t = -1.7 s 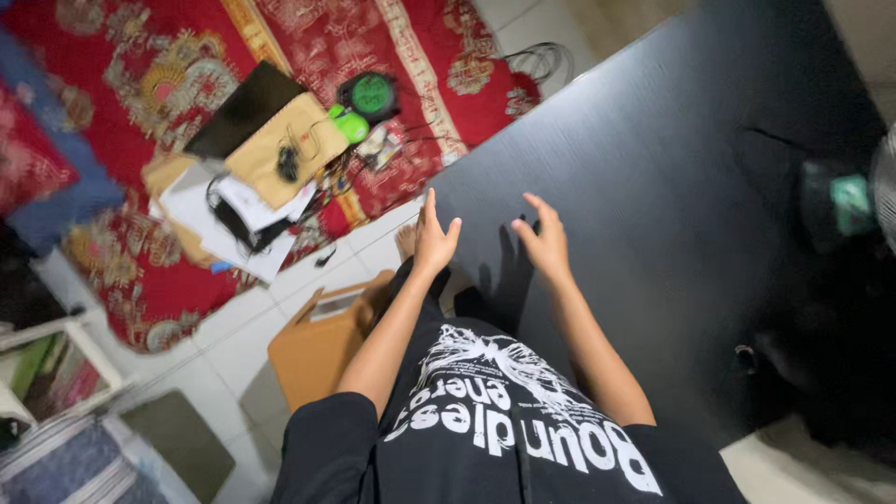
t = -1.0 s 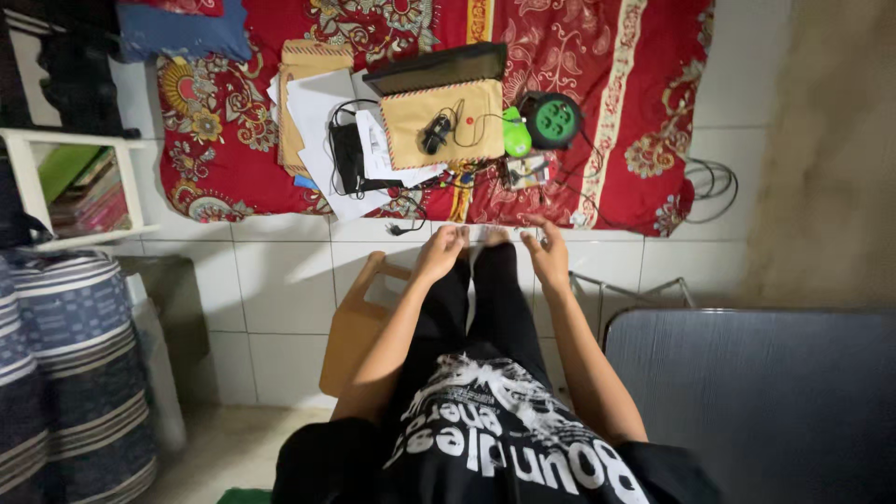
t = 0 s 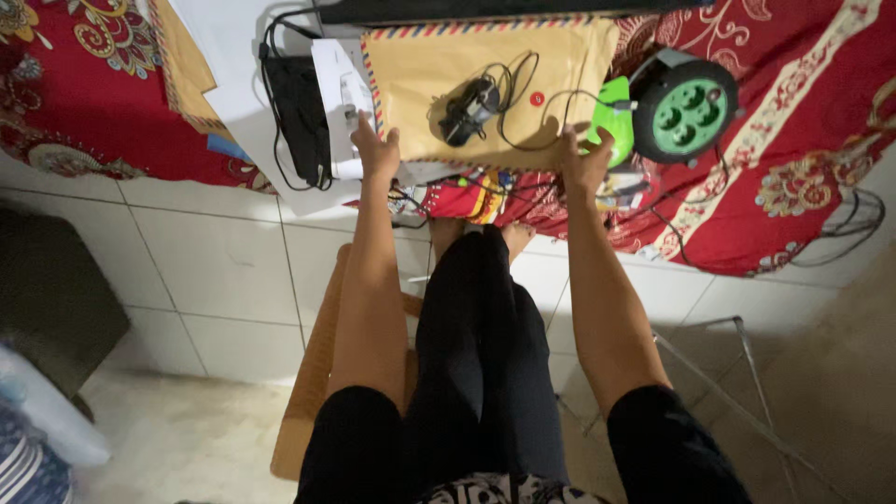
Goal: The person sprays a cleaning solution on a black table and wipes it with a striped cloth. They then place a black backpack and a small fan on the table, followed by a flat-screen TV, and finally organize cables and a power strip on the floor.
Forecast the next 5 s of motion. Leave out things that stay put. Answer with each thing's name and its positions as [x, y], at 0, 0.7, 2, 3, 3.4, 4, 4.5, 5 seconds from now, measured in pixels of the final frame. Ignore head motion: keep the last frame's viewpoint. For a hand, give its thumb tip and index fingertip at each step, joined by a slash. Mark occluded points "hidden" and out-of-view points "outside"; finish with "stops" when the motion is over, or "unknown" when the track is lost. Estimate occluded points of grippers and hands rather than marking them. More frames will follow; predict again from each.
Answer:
black flat-screen TV: [511, 8] [511, 8] [511, 8] outside [533, 28] outside hidden hidden
brown envelope with striped edges: [483, 95] [395, 113] [309, 117] [301, 146] stops
black wired mouse: [469, 111] [399, 134] [345, 130] [314, 127] stops
bright green plastic gadget: [613, 120] [528, 111] [480, 159] [479, 176] stops
left hand: [401, 121]/[355, 96] [323, 156]/[319, 158] [441, 147]/[445, 118] [392, 38]/outside [389, 59]/[362, 10] [552, 237]/[543, 154] unknown
right hand: [567, 127]/[605, 124] [484, 159]/[484, 131] [473, 152]/[481, 120] [639, 32]/outside [678, 63]/[712, 31] outside outside unknown

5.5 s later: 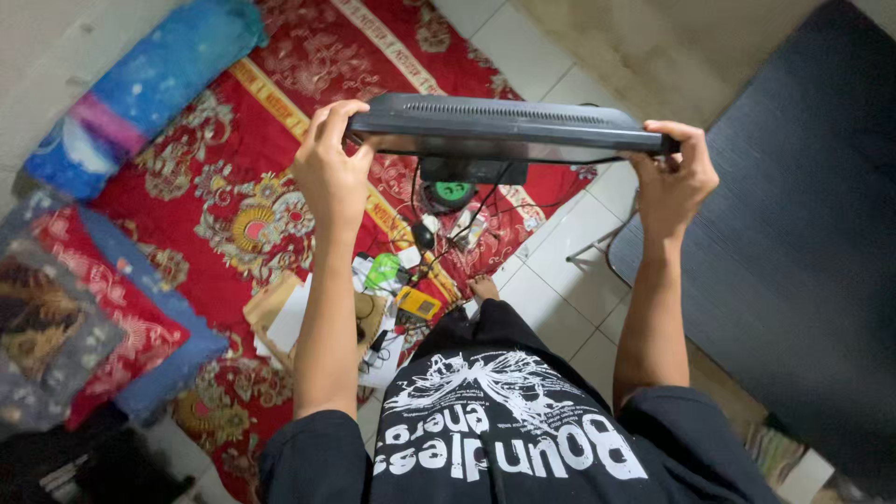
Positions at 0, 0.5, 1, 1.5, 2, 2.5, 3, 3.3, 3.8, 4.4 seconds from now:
black flat-screen TV: [507, 133] [626, 174] [779, 232] [812, 263] [795, 252] [785, 253] [750, 244] stops
thick black TV cables: [455, 238] [455, 238] [455, 238] [455, 238] [455, 238] [455, 238] [455, 238] [545, 248] [532, 254] [544, 213]
left hand: [374, 141]/[359, 106] [535, 121]/[526, 87] [752, 157]/[760, 122] [810, 194]/[819, 166] [775, 182]/[798, 152] [736, 202]/[743, 122] [522, 255]/[510, 220] [481, 292]/[469, 263] [480, 308]/[484, 276] [488, 272]/[490, 260]
right hand: [623, 142]/[655, 127] [759, 227]/[800, 228] outside outside outside [861, 318]/outside [555, 308]/[579, 302] [524, 282]/[544, 276] [519, 292]/[507, 297] [541, 277]/[549, 265]

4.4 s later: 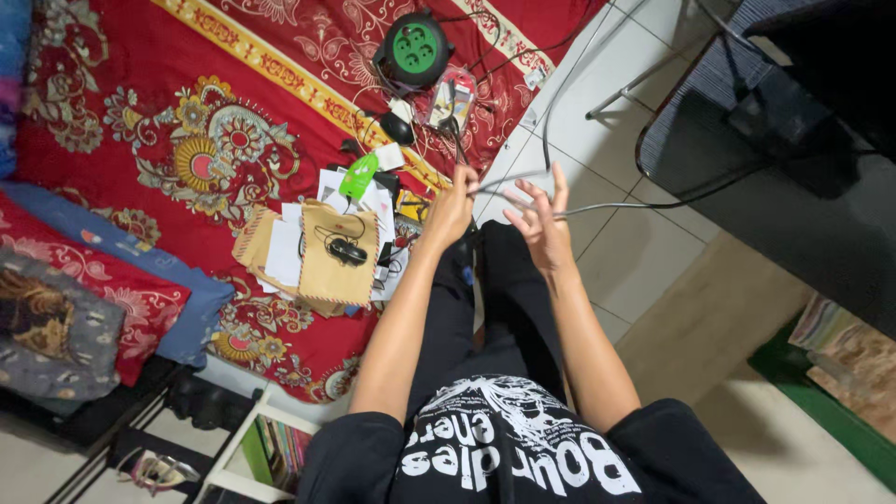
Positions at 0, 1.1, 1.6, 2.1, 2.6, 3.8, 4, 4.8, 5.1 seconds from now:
thick black TV cables: [501, 193] [529, 144] [470, 156] [449, 164] [463, 165] [458, 124] [463, 131] [487, 161] [490, 166]
left hand: [469, 195]/[470, 178] [499, 235]/[502, 205] [458, 214]/[460, 209] [446, 191]/[450, 190] [454, 159]/[467, 172] [448, 142]/[455, 152] [460, 143]/[472, 159] [478, 196]/[466, 191] [446, 179]/[437, 178]
right hand: [541, 200]/[552, 173] [530, 176]/[507, 190] [500, 230]/[496, 200] [455, 288]/[465, 270] [483, 252]/[485, 245] [503, 297]/[489, 290] [448, 334]/[426, 317] [495, 233]/[508, 220] [505, 245]/[516, 233]

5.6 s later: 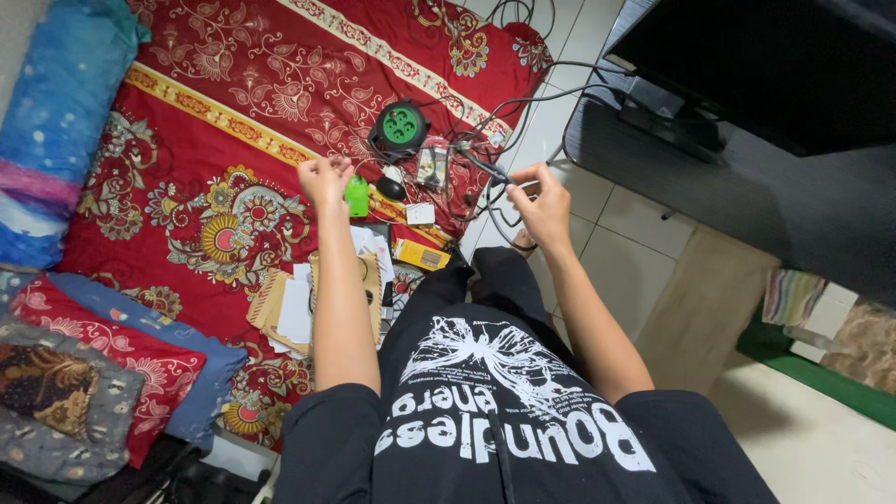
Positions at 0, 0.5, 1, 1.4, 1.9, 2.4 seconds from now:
thick black TV cables: [501, 179] [520, 162] [489, 177] [493, 170] [495, 174] [511, 176]
thin black cord: [367, 158] [344, 166] [453, 153] [449, 173] [353, 163] [260, 168]
left hand: [326, 157]/[325, 160] [319, 166]/[319, 169] [477, 158]/[462, 156] [452, 179]/[441, 188] [332, 176]/[333, 179] [171, 180]/[180, 190]
right hand: [510, 188]/[516, 181] [533, 170]/[542, 167] [502, 191]/[510, 186] [510, 180]/[516, 174] [513, 182]/[510, 168] [532, 199]/[529, 183]

